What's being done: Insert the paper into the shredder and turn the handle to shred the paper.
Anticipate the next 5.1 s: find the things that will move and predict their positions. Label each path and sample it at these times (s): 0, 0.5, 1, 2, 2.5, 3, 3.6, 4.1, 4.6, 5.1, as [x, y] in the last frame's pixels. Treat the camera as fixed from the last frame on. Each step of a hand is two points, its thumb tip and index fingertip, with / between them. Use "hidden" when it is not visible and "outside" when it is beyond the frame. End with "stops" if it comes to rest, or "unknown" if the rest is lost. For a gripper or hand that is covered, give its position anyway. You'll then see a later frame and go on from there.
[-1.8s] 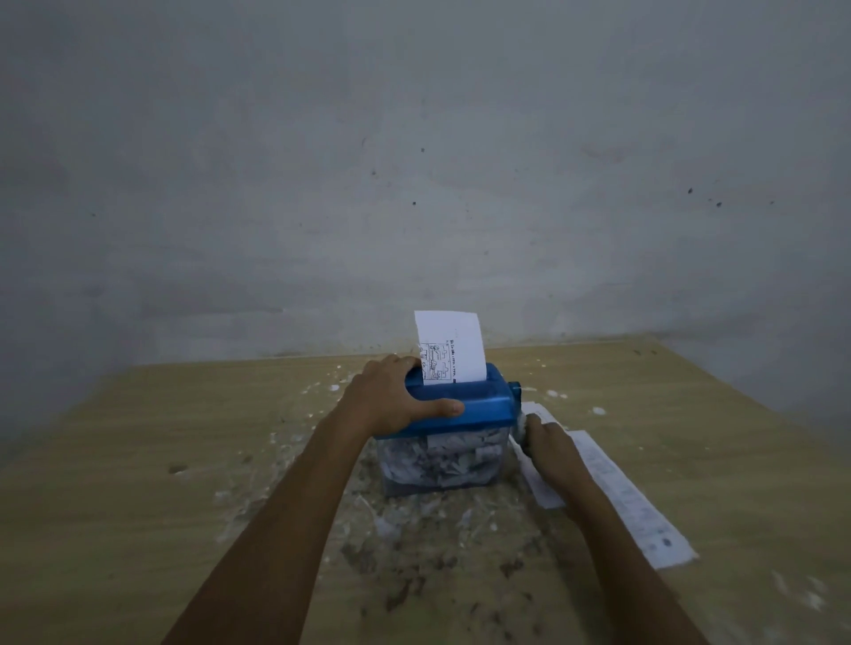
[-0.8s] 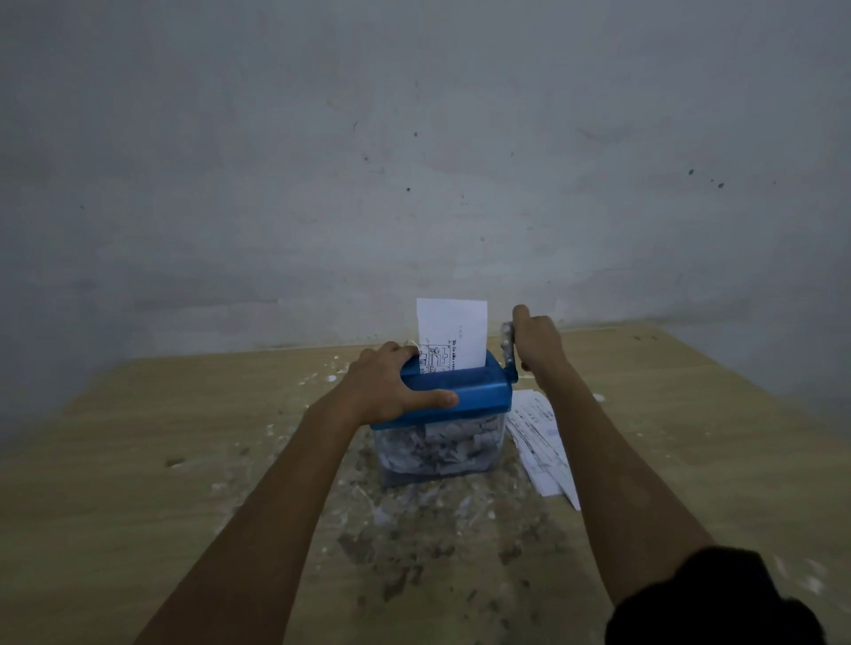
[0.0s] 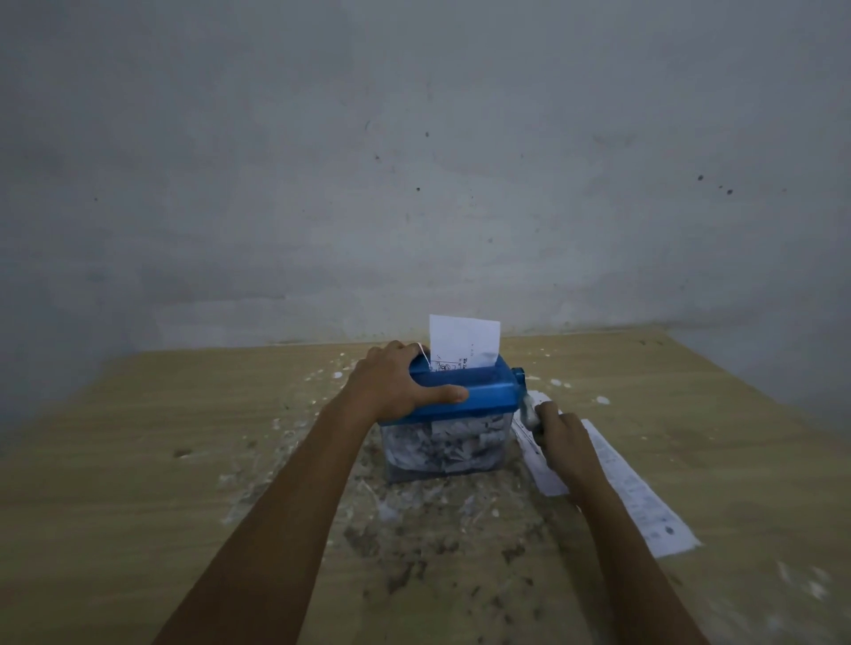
shredder crank handle: [529, 408] [533, 370] [517, 348] [533, 405] [534, 369] [516, 346] [527, 407] [532, 356] [521, 345] [522, 346]
right hand: [535, 424]/[534, 430] [552, 347]/[544, 381] [528, 310]/[515, 342] [547, 404]/[552, 426] [547, 349]/[545, 379] [519, 310]/[511, 338] [528, 431]/[533, 425] [541, 323]/[527, 355] [525, 304]/[518, 342] [578, 414]/[596, 424]

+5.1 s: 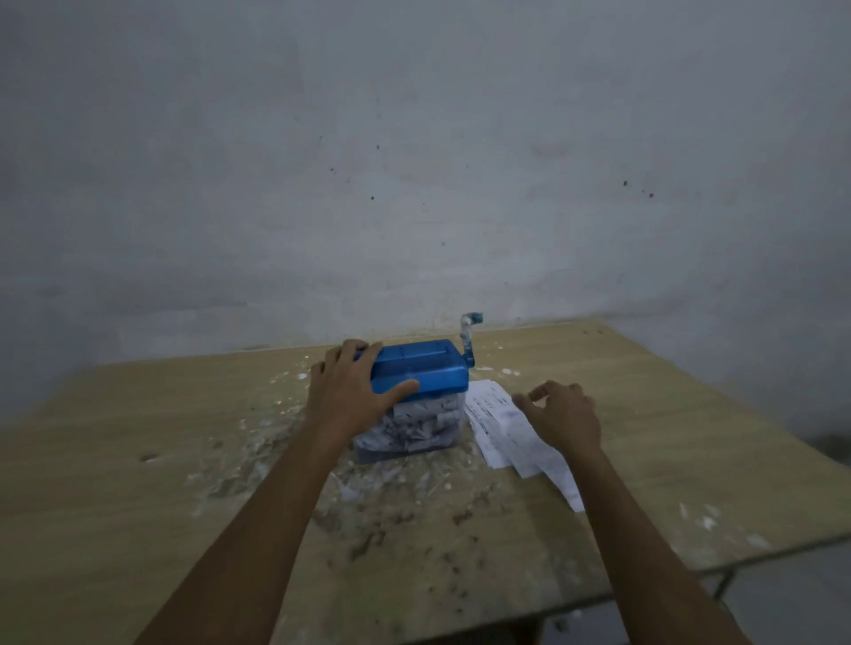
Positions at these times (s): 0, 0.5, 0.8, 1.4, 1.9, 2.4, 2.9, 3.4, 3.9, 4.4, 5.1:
shredder crank handle: [467, 336] [467, 336] [467, 336] [467, 336] [467, 336] [467, 336] [465, 339] [465, 339] [472, 362] [474, 382] [480, 399]
printed receipt with blue logo: [551, 459] [561, 457] [569, 464] [576, 451] [437, 340] [380, 270] [385, 276] [390, 279] [393, 283] [400, 291] [404, 293]
left hand: [415, 379]/[379, 344] [386, 391]/[366, 348] [386, 395]/[368, 349] [387, 382]/[376, 351] [415, 319]/[421, 322] [373, 279]/[385, 279] [377, 291]/[386, 286] [376, 289]/[386, 287] [381, 302]/[392, 299] [388, 309]/[386, 324] [389, 312]/[379, 307]
right hand: [516, 394]/[533, 401] [525, 444]/[565, 440] [537, 447]/[573, 421] [563, 399]/[562, 408] [458, 307]/[450, 311] [449, 279]/[438, 283] [463, 309]/[468, 331] [460, 309]/[467, 327] [466, 350]/[469, 361] [477, 386]/[480, 395] [489, 410]/[488, 413]

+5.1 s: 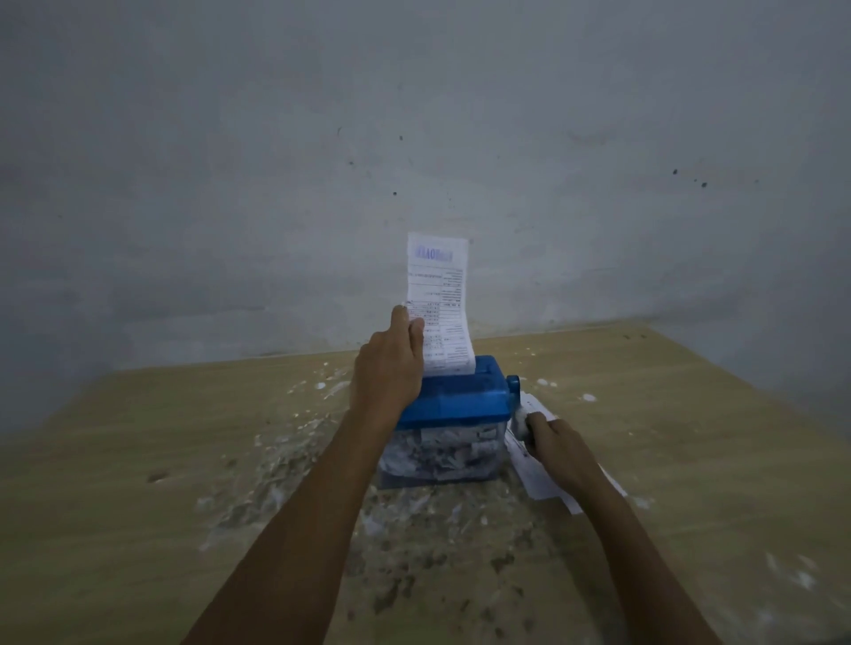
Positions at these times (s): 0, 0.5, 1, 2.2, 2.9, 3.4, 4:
shredder crank handle: [519, 418] [529, 400] [526, 381] [516, 384] [532, 399] [525, 355] [512, 360]
printed receipt with blue logo: [440, 306] [437, 309] [433, 335] stops
left hand: [417, 321]/[405, 315] [452, 334]/[414, 313] [454, 385]/[420, 331] [459, 393]/[422, 342] [462, 392]/[426, 356] stops
right hand: [530, 431]/[528, 435] [542, 395]/[539, 426] [540, 360]/[542, 391] [498, 389]/[499, 399] [541, 403]/[533, 423] [540, 322]/[545, 349] [510, 329]/[507, 357]

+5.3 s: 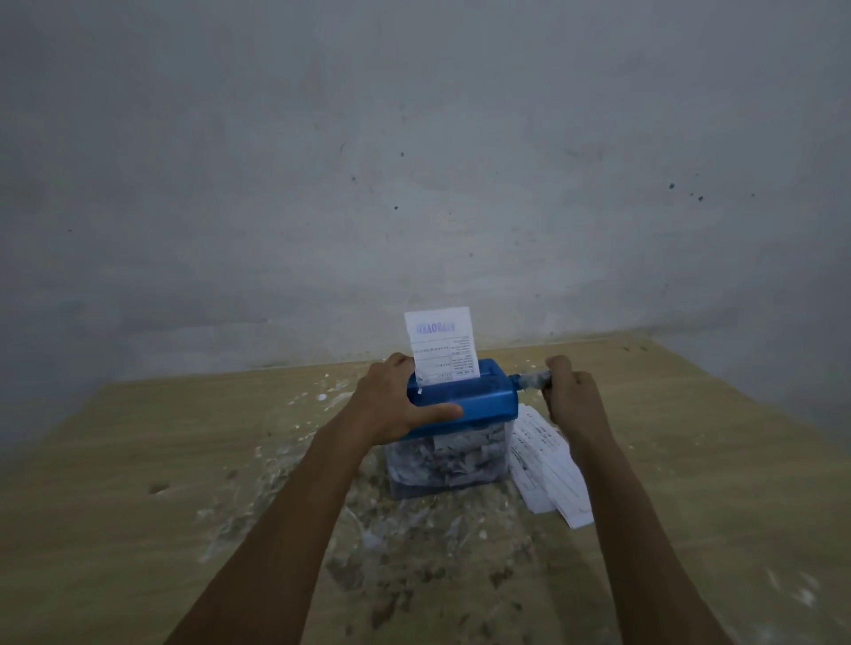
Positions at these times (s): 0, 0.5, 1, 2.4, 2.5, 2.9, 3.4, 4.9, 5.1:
shredder crank handle: [532, 380] [512, 359] [521, 387] [522, 359] [518, 360] [527, 397] [542, 402] [536, 421] [547, 416]
left hand: [465, 405]/[429, 366] [462, 405]/[434, 360] [460, 401]/[429, 364] [465, 408]/[434, 366] [466, 409]/[435, 365] [469, 410]/[429, 372] [468, 409]/[435, 366] [475, 406]/[440, 362] [478, 409]/[446, 362]
right hand: [551, 359]/[545, 385] [521, 321]/[508, 351] [504, 380]/[507, 389] [530, 322]/[517, 353] [524, 326]/[514, 354] [521, 416]/[518, 426] [557, 392]/[552, 422] [541, 427]/[543, 443] [557, 419]/[546, 443]

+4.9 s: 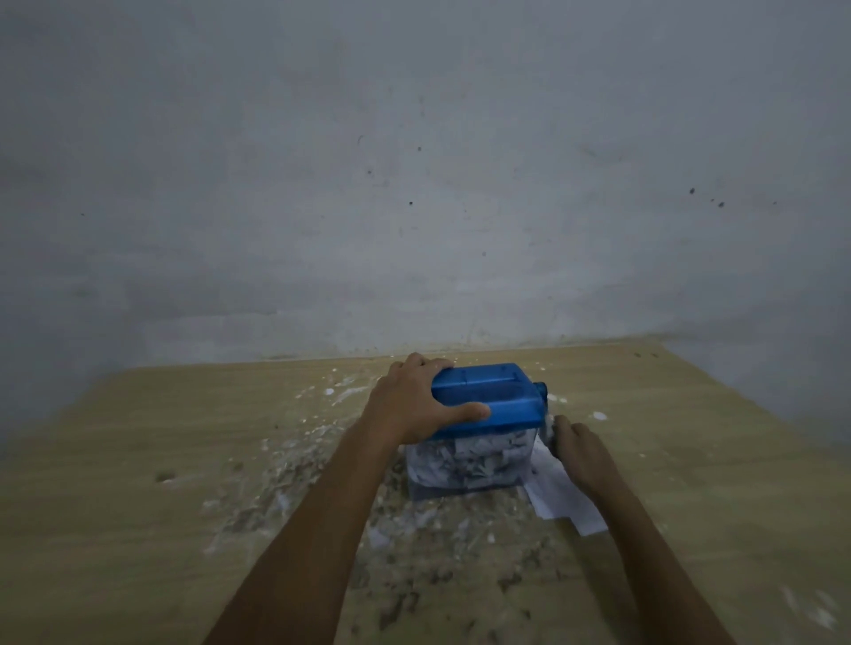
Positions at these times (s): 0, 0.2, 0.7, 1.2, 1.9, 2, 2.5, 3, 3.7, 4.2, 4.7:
blue paper shredder with clear bin: [472, 430] [474, 432] [474, 431] [475, 431] [475, 432] [474, 432] [476, 434] [466, 436] [443, 444] stops
shredder crank handle: [547, 424] [559, 420] [543, 363] [547, 419] [542, 365] [539, 371] [549, 420] [542, 425] [519, 432] stops
white paper slip with lines of text: [569, 491] [569, 491] [569, 491] [569, 491] [569, 491] [569, 491] [569, 491] [569, 491] [575, 480] [580, 478] [595, 464]
left hand: [488, 407]/[452, 361] [491, 410]/[458, 361] [486, 407]/[456, 360] [488, 406]/[458, 360] [486, 410]/[459, 362] [485, 410]/[458, 362] [489, 411]/[461, 362] [473, 432]/[452, 362] [456, 441]/[428, 366] [438, 435]/[414, 370] [438, 440]/[412, 380]
right hand: [551, 431]/[553, 447] [569, 424]/[558, 447] [553, 328]/[539, 362] [548, 430]/[547, 435] [550, 322]/[536, 363] [537, 335]/[538, 369] [551, 438]/[548, 438] [549, 428]/[542, 447] [554, 476]/[595, 469] [574, 480]/[600, 459] [609, 462]/[611, 470]

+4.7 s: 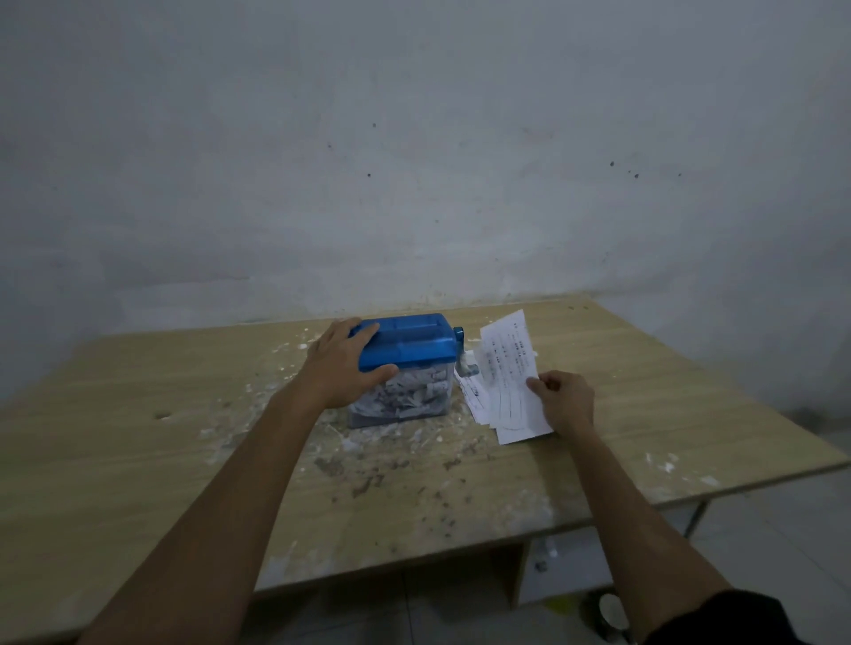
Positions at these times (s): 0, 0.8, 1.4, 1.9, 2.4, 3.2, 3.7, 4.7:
shredder crank handle: [461, 360] [461, 360] [461, 360] [460, 362] [459, 360] [459, 331] [460, 314] [472, 343]
white paper slip with lines of text: [512, 372] [474, 300] [391, 229] [400, 287] stops
white paper slip with small pictures: [513, 428] [512, 397] stops
left hand: [394, 363]/[373, 321] [408, 301]/[405, 301] [381, 264]/[388, 268] [375, 291]/[382, 290] [382, 299]/[384, 307] [391, 302]/[381, 314] [415, 315]/[388, 320] [416, 339]/[391, 316]
right hand: [530, 380]/[533, 386] [494, 278]/[488, 281] [462, 314]/[455, 324] [463, 352]/[454, 374] [459, 355]/[453, 375] [462, 315]/[487, 358] [463, 277]/[468, 299] [480, 333]/[476, 355]

